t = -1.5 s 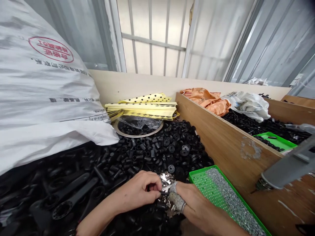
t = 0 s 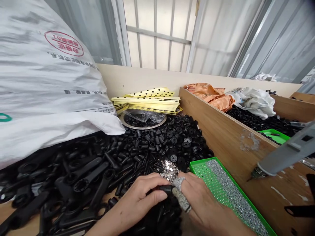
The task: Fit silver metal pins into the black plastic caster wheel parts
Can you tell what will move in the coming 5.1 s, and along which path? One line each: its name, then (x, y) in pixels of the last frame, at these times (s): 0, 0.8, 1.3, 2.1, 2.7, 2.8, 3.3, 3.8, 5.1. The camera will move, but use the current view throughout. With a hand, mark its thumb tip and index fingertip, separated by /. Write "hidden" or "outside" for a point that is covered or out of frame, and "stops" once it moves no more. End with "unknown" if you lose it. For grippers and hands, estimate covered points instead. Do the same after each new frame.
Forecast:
black plastic cylindrical part: (165, 189) (165, 211) (160, 219) (160, 227) (164, 229) (162, 229) (163, 232) (164, 230) hidden
left hand: (165, 191)/(173, 192) (162, 215)/(172, 207) (159, 219)/(167, 220) (159, 234)/(169, 227) (165, 231)/(172, 232) (163, 230)/(172, 225) outside/(174, 228) outside/(171, 222) (150, 157)/(153, 162)
right hand: (181, 198)/(173, 198) (171, 217)/(170, 220) (177, 235)/(168, 226) outside outside outside outside outside (187, 187)/(179, 186)

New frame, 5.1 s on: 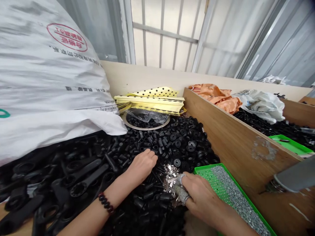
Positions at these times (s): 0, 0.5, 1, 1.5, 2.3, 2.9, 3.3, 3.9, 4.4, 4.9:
black plastic cylindrical part: hidden hidden hidden hidden (168, 196) (171, 218) (170, 219) (172, 227) (171, 233) (174, 203)
small silver metal pin: hidden (167, 167) (169, 168) (172, 175) (181, 191) (179, 209) (179, 207) (179, 208) hidden hidden
left hand: (153, 160)/(156, 166) (168, 168)/(170, 166) (162, 166)/(165, 166) (160, 144)/(160, 143) (167, 202)/(174, 182) (176, 226)/(180, 214) (170, 224)/(177, 214) (167, 235)/(182, 226) outside/(180, 231) (164, 222)/(172, 201)
right hand: (193, 196)/(184, 195) (175, 178)/(174, 179) (188, 188)/(178, 185) (195, 190)/(189, 188) (198, 206)/(190, 214) (186, 229)/(172, 225) (180, 235)/(172, 228) (175, 225)/outside outside (185, 203)/(182, 216)

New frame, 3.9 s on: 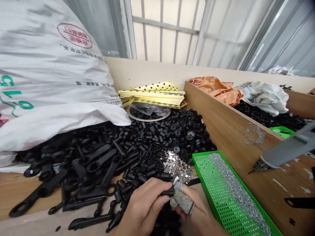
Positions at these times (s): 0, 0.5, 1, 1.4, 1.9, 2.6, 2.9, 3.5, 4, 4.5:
black plastic cylindrical part: (168, 192) (168, 196) (171, 176) hidden hidden hidden hidden hidden hidden hidden
left hand: (164, 196)/(175, 188) (165, 199)/(174, 193) (162, 189)/(169, 173) (152, 160)/(155, 160) (160, 158)/(158, 163) (161, 160)/(164, 160) (160, 161)/(163, 159) (158, 154)/(161, 156) (161, 159)/(160, 163) (160, 158)/(160, 162)
right hand: (172, 192)/(169, 203) (179, 208)/(172, 203) (180, 178)/(177, 187) (178, 170)/(173, 170) (181, 172)/(176, 171) (181, 168)/(177, 168) (180, 169)/(176, 169) (171, 169)/(168, 168) (173, 170)/(169, 167) (178, 168)/(172, 168)

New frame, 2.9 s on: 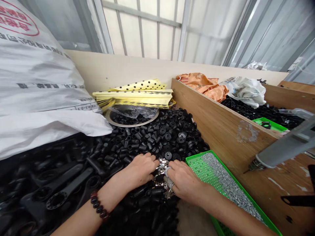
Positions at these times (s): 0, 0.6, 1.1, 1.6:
left hand: (150, 173)/(154, 169) (147, 164)/(151, 166) (151, 171)/(150, 175) (150, 169)/(150, 173)
right hand: (173, 179)/(169, 179) (163, 181)/(160, 179) (166, 181)/(161, 179) (171, 179)/(165, 179)

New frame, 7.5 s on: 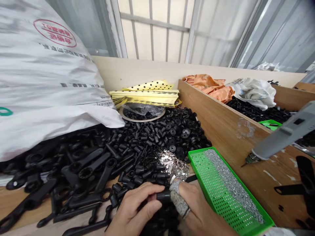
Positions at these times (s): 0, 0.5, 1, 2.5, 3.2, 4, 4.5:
black plastic cylindrical part: (164, 196) (155, 187) hidden hidden hidden hidden hidden
black plastic cylindrical part: hidden hidden hidden hidden (162, 168) (165, 182) (162, 189)
left hand: (160, 202)/(167, 194) (149, 189)/(156, 182) (146, 157)/(147, 161) (147, 145)/(155, 144) (162, 164)/(164, 164) (162, 185)/(168, 181) (161, 190)/(166, 188)
right hand: (177, 204)/(169, 207) (174, 191)/(165, 194) (172, 182)/(166, 183) (182, 168)/(176, 169) (179, 173)/(173, 180) (172, 182)/(170, 192) (171, 187)/(170, 197)

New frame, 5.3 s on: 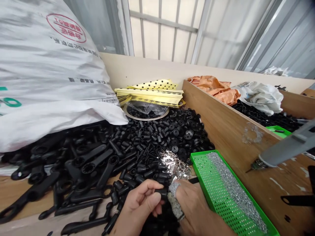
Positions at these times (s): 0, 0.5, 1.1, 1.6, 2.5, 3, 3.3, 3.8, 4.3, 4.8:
black plastic cylindrical part: (162, 193) (160, 198) (161, 197) (162, 205) (160, 206) (159, 209) (151, 183) hidden hidden hidden
left hand: (163, 191)/(164, 190) (160, 197)/(163, 197) (160, 193)/(161, 193) (157, 209)/(165, 204) (158, 210)/(164, 207) (156, 212)/(162, 208) (150, 186)/(156, 181) (143, 158)/(147, 155) (148, 152)/(150, 157) (160, 155)/(165, 156)

